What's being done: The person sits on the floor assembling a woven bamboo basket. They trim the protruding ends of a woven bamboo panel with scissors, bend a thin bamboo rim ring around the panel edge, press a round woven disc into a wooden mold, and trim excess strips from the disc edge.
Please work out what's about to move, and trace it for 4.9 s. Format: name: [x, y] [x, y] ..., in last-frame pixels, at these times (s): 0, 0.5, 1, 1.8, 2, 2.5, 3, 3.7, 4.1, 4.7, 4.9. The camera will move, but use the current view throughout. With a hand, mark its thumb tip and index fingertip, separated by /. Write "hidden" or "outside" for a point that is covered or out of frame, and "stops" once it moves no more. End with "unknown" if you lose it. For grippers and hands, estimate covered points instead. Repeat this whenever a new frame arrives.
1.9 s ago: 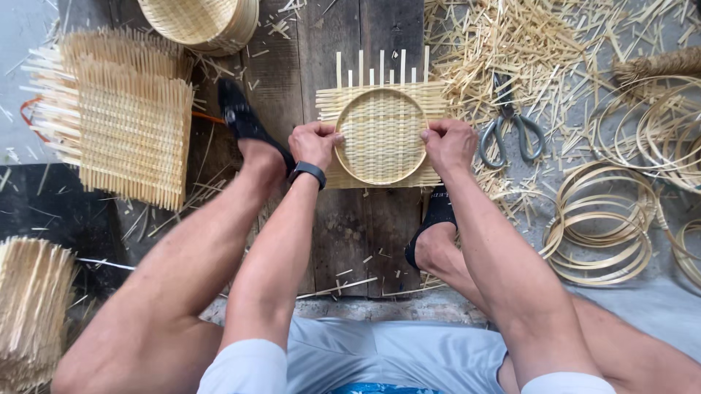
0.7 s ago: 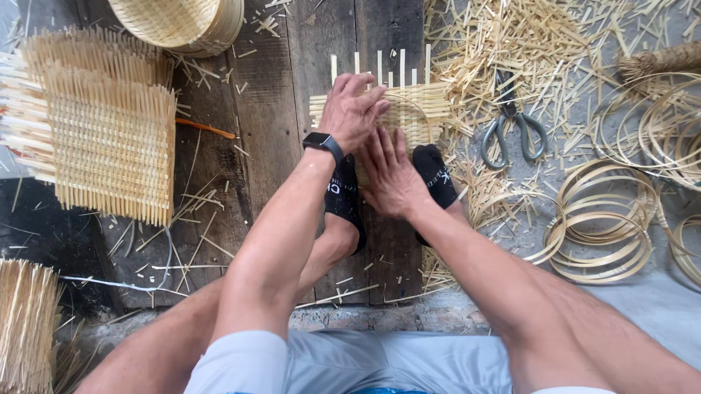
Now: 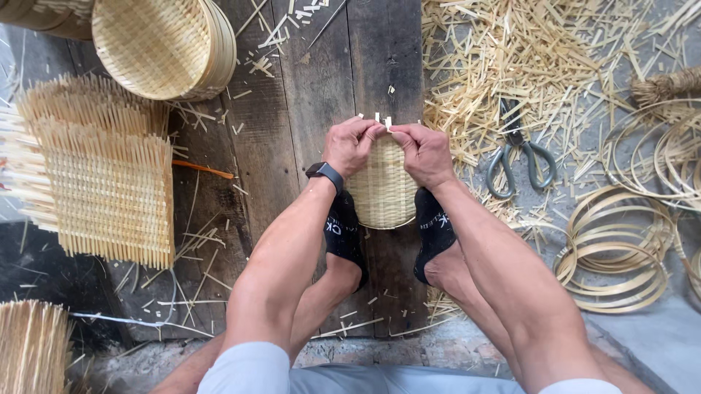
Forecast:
large metal scissors: [515, 142] [515, 142] [510, 149] [515, 124] [483, 157] [438, 195] [442, 176] [433, 165] [437, 166] [433, 160] [425, 158]
thin bamboo rim ring: [384, 180] [380, 186] [373, 179] [369, 185] [374, 178] [370, 178] [378, 180] [378, 184] [375, 186] [370, 180] [370, 183]
heap of bamboo offcuts: [498, 77] [498, 77] [498, 77] [592, 51] [623, 106] stops
left hand: [379, 126]/[381, 124] [389, 168]/[381, 133] [363, 237]/[380, 222] [401, 196]/[374, 150] [394, 193]/[377, 152] [394, 194]/[382, 145] [400, 199]/[380, 151] [394, 213]/[394, 160] [399, 205]/[384, 153] [392, 209]/[389, 157] [390, 216]/[395, 164]
right hand: [396, 134]/[393, 128] [480, 118]/[471, 118] [499, 181]/[525, 156] [492, 138]/[499, 143] [463, 171]/[471, 182] [424, 217]/[432, 229] [462, 189]/[474, 177] [453, 175]/[471, 170] [458, 180]/[474, 165] [461, 166]/[468, 164] [450, 168]/[467, 161]

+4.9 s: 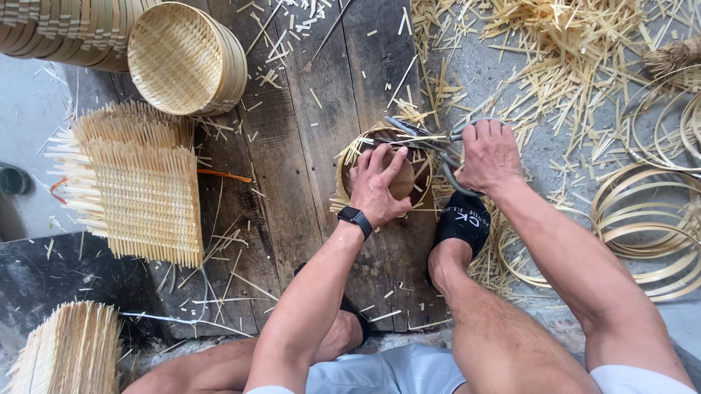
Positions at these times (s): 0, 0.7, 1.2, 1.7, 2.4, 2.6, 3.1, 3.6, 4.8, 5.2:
large metal scissors: [438, 143] [447, 145] [446, 144] [444, 144] [446, 147] [454, 144] [510, 107] [516, 109] stops
round dark wooden mold: [390, 171] [385, 172] [388, 171] [393, 171] [393, 176] [391, 171] [390, 174] [398, 183] [395, 165] [401, 164]
woven bamboo panel: [384, 171] [380, 172] [384, 170] [388, 170] [391, 176] [388, 171] [390, 174] [398, 183] [395, 166] [386, 149]
thin bamboo rim ring: [383, 171] [380, 172] [384, 171] [388, 171] [391, 177] [388, 172] [389, 175] [397, 183] [395, 166] [392, 155]
left hand: [406, 203]/[406, 150] [411, 189]/[374, 135] [399, 205]/[401, 150] [404, 198]/[398, 143] [397, 209]/[414, 156] [410, 195]/[397, 142] [389, 155]/[362, 121] [406, 137]/[398, 132] [379, 197]/[381, 198] [363, 187]/[360, 167]
right hand: [466, 153]/[484, 144] [476, 149]/[487, 145] [463, 156]/[486, 142] [467, 156]/[485, 146] [466, 156]/[486, 143] [476, 151]/[494, 141] [494, 144]/[535, 131] [431, 169]/[434, 167] [428, 185]/[425, 192] [415, 180]/[436, 151]

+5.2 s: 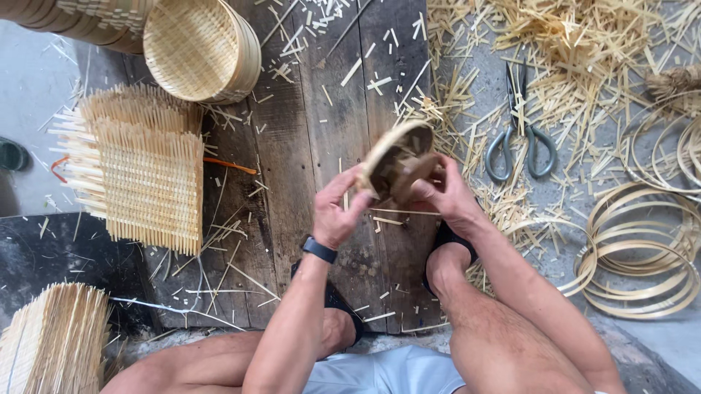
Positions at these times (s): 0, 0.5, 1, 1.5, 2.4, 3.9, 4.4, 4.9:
round dark wooden mold: [403, 167] [450, 179] [463, 183] [397, 178] [381, 163] stops
woven bamboo panel: [390, 151] [369, 186] outside hidden hidden hidden hidden hidden
thin bamboo rim ring: [395, 158] [369, 186] outside hidden hidden hidden hidden hidden
woven bamboo panel: hidden hidden hidden [145, 190] [199, 176] [202, 175] [163, 193] [158, 202]
left hand: [364, 188]/[362, 168] [333, 159]/[343, 179] [321, 100]/[326, 100] [362, 165]/[359, 156] [256, 207]/[221, 179] [209, 211]/[193, 214] [133, 234]/[132, 246] [116, 232]/[108, 246]
right hand: [416, 184]/[437, 157] [476, 190]/[459, 163] [489, 193]/[468, 182] [439, 172]/[424, 176] [424, 178]/[417, 186] [430, 176]/[422, 182] [435, 173]/[428, 177] [456, 165]/[446, 168]

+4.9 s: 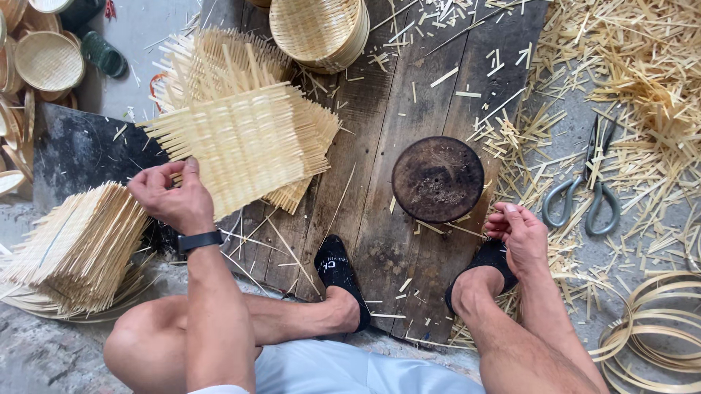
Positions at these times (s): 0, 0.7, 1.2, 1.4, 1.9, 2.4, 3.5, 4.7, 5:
woven bamboo panel: [235, 148] [441, 183] [441, 184] [438, 185] [438, 182] [449, 186] stops
thin bamboo rim ring: hidden hidden hidden hidden hidden [572, 330] outside [498, 232] [482, 233]
left hand: [191, 162]/[182, 172] [403, 177]/[384, 158] [398, 182]/[367, 138] [417, 232]/[447, 195] [412, 235]/[440, 199] [446, 229]/[454, 190] [502, 253]/[509, 220] [436, 159]/[449, 183] [435, 146]/[424, 178]
right hand: [510, 207]/[498, 208] [480, 193]/[487, 185] [477, 198]/[485, 193] [477, 198]/[485, 194] [521, 215]/[534, 211] [586, 309]/[600, 298] outside [631, 206]/[568, 215] [578, 194]/[526, 208]

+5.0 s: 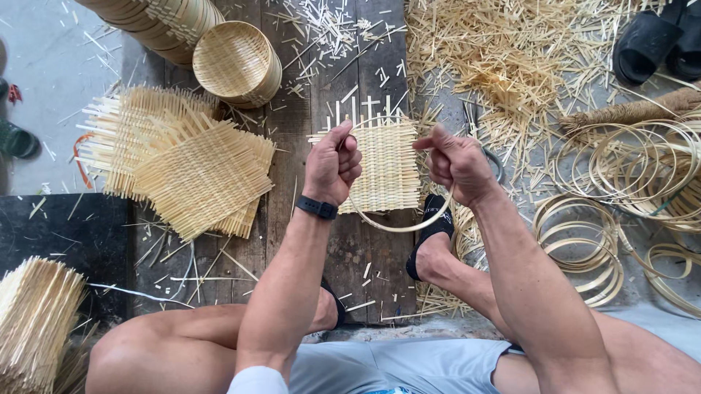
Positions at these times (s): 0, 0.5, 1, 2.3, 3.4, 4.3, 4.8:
thin bamboo rim ring: [396, 175] [382, 172] [366, 169] [369, 174] [374, 174] [368, 171] [374, 167]
left hand: [345, 122]/[344, 146] [342, 125]/[343, 140] [334, 168]/[329, 149] [332, 170]/[329, 168] [362, 140]/[363, 137] [375, 159]/[362, 138] [382, 196]/[384, 181]
right hand: [443, 127]/[419, 150] [432, 139]/[418, 158] [404, 159]/[408, 157] [406, 172]/[411, 165] [358, 214]/[354, 177] [489, 137]/[489, 136] [463, 173]/[483, 157]

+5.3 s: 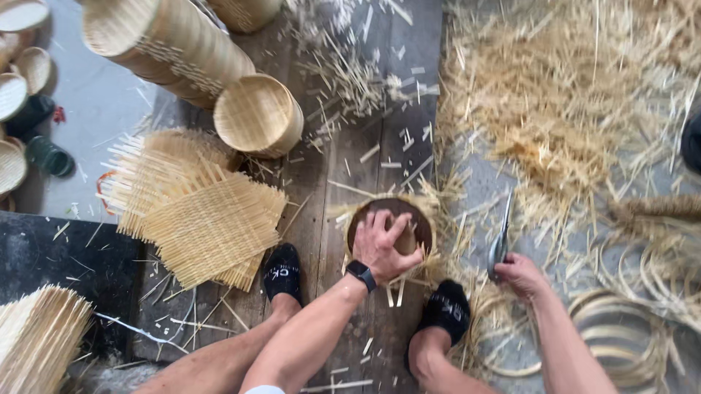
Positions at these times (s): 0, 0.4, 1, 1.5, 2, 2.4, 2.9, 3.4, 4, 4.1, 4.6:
large metal scissors: [503, 239] [466, 275] [449, 248] [446, 244] [452, 245] [450, 244] [444, 241] [437, 237] [439, 238] [436, 237] [443, 242]
round dark wooden mold: [392, 233] [394, 240] [397, 243] [395, 248] [397, 250] [395, 253] [393, 251] [394, 252] [394, 253] [397, 254] [390, 254]
woven bamboo panel: [391, 232] [392, 237] [396, 242] [392, 245] [393, 249] [392, 251] [391, 248] [391, 251] [391, 251] [394, 253] [387, 253]
thin bamboo rim ring: [390, 234] [391, 240] [395, 244] [392, 248] [394, 251] [392, 253] [391, 251] [391, 253] [391, 253] [393, 255] [387, 253]
left hand: [416, 255]/[407, 219] [417, 258]/[390, 214] [416, 266]/[400, 225] [404, 277]/[403, 232] [401, 278]/[411, 234] [389, 285]/[414, 245] [407, 268]/[394, 228] [402, 275]/[407, 240] [411, 273]/[395, 226] [410, 277]/[404, 231] [394, 282]/[409, 239]
right hand: [481, 266]/[483, 260] [465, 297]/[487, 283] [462, 267]/[484, 260] [470, 257]/[480, 256] [466, 255]/[485, 253] [465, 255]/[481, 248] [461, 255]/[477, 247] [461, 253]/[475, 252] [458, 255]/[478, 247] [464, 257]/[478, 247] [464, 250]/[476, 250]

